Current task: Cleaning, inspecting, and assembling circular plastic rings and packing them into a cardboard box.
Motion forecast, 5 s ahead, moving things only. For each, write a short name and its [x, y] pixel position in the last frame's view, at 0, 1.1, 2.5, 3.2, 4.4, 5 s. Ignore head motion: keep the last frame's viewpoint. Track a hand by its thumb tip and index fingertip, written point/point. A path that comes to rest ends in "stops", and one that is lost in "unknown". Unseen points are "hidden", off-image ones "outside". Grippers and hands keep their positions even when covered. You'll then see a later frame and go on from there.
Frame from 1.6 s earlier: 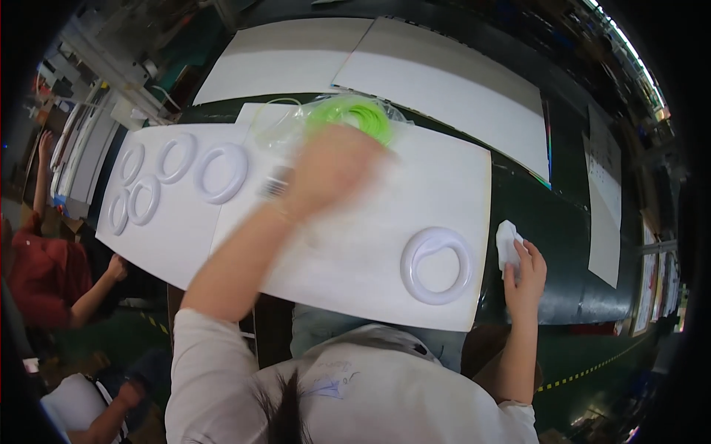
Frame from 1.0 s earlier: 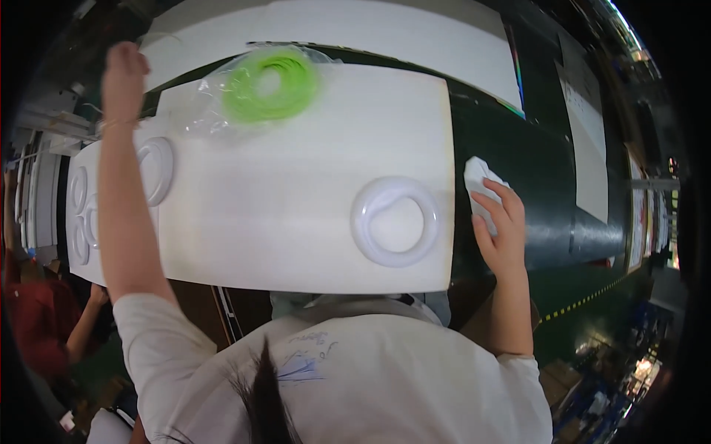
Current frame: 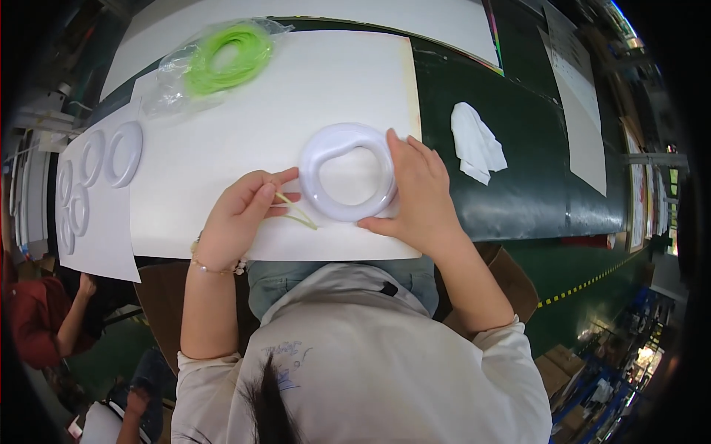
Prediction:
white plastic ring: [349, 171] [387, 158] [433, 170] [443, 176] stops
white plastic ring: [124, 154] [139, 165] [341, 169] [354, 168] stops
thin green loop: [283, 208] [150, 225] [232, 197] [325, 242] [396, 223] [411, 199]
left hand: [273, 183]/[285, 195] [163, 184]/[150, 171] [305, 182]/[290, 146] [301, 237]/[310, 236] [308, 188]/[374, 110] [326, 152]/[381, 74]
right hand: [369, 222]/[388, 137] [442, 202]/[463, 159] [433, 222]/[475, 143] [462, 252]/[464, 201] [471, 232]/[441, 208] [473, 243]/[481, 189]

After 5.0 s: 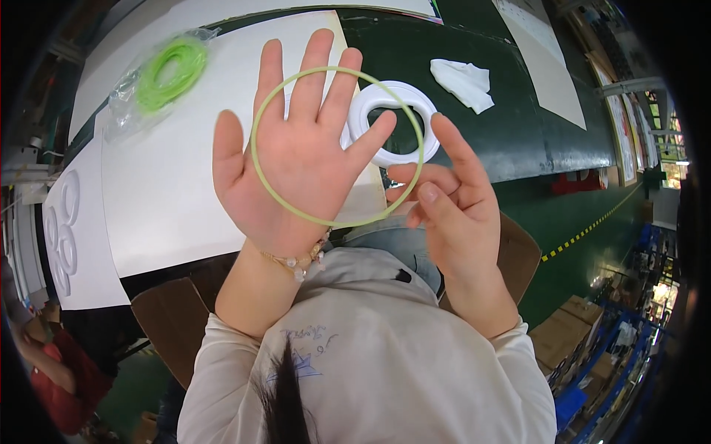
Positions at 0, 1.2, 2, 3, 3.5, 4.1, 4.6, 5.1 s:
thin green loop: [338, 147] [276, 137] [292, 147] [297, 146] [290, 140] [296, 142] stops
left hand: [229, 116]/[283, 38] [197, 134]/[214, 79] [219, 180]/[217, 147] [262, 216]/[265, 173] [262, 196]/[250, 139] [269, 155]/[272, 110] [285, 161]/[275, 112] [267, 184]/[258, 137]
right hand: [426, 183]/[425, 126] [330, 177]/[334, 164] [302, 108]/[302, 102] [308, 106]/[307, 101] [326, 102]/[312, 90] [347, 121]/[306, 103] [372, 126]/[330, 110] [388, 136]/[350, 124]

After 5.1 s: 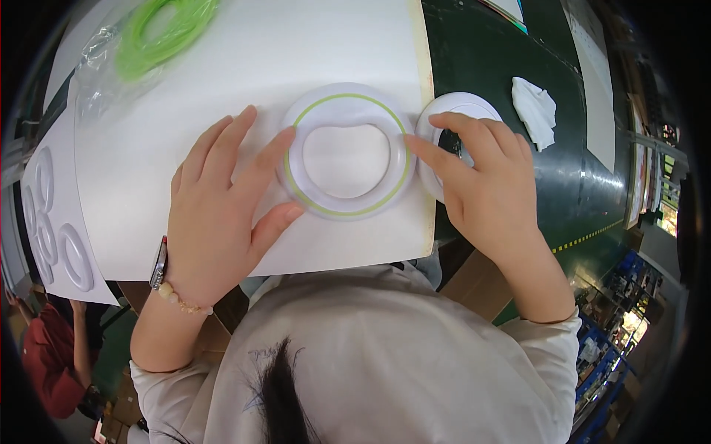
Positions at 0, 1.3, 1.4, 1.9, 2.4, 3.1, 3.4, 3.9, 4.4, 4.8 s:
thin green loop: hidden hidden hidden hidden [157, 12] hidden hidden [234, 200] [349, 236] [321, 265]
left hand: [297, 204]/[289, 134] [336, 251]/[332, 176] [329, 242]/[321, 158] [188, 23]/[175, 24] outside/[139, 4] unknown
right hand: [458, 166]/[418, 140] [416, 198]/[386, 153] [413, 182]/[387, 125] [441, 167]/[440, 105] [457, 169]/[460, 114] [427, 206]/[406, 168] [399, 210]/[370, 174] [395, 112]/[296, 109] [466, 153]/[367, 121] [530, 223]/[478, 137]

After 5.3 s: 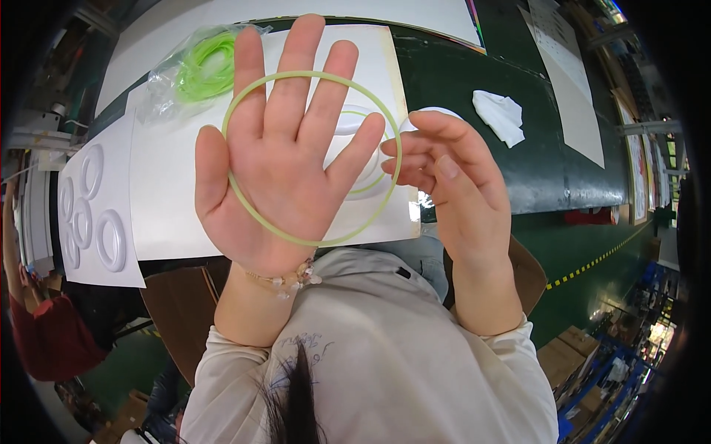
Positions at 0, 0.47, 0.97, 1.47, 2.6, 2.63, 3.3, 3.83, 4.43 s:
thin green loop: [312, 159] [342, 192] [420, 229] [458, 173] [448, 148] [448, 148] [447, 147] [446, 146] [444, 152]
left hand: [206, 130]/[254, 30] [234, 124]/[323, 60] [352, 136]/[428, 144] [428, 179]/[422, 163] [383, 158]/[384, 134] [391, 168]/[393, 142] [397, 157]/[402, 122] [407, 141]/[417, 110] [420, 175]/[432, 117]
right hand: [439, 154]/[409, 115] [416, 121]/[373, 115] [475, 201]/[468, 186] [477, 154]/[474, 144] [450, 119]/[448, 116] [450, 120]/[448, 118] [443, 117]/[441, 114] [462, 115]/[455, 103] [461, 157]/[457, 124]

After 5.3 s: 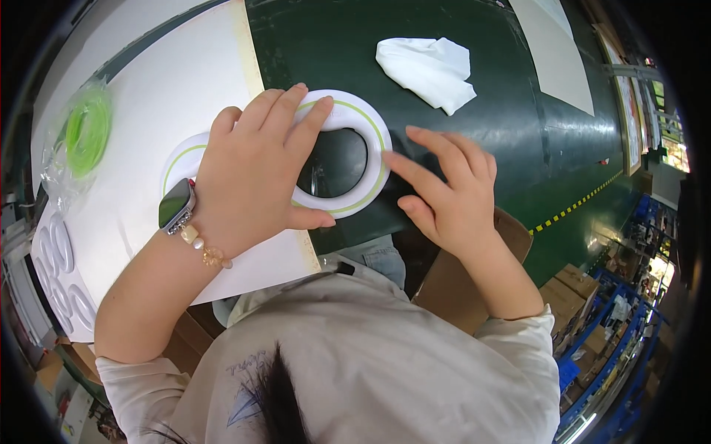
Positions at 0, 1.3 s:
left hand: [307, 216]/[326, 105] [346, 288]/[375, 219]
right hand: [394, 198]/[392, 154] [411, 226]/[399, 201]

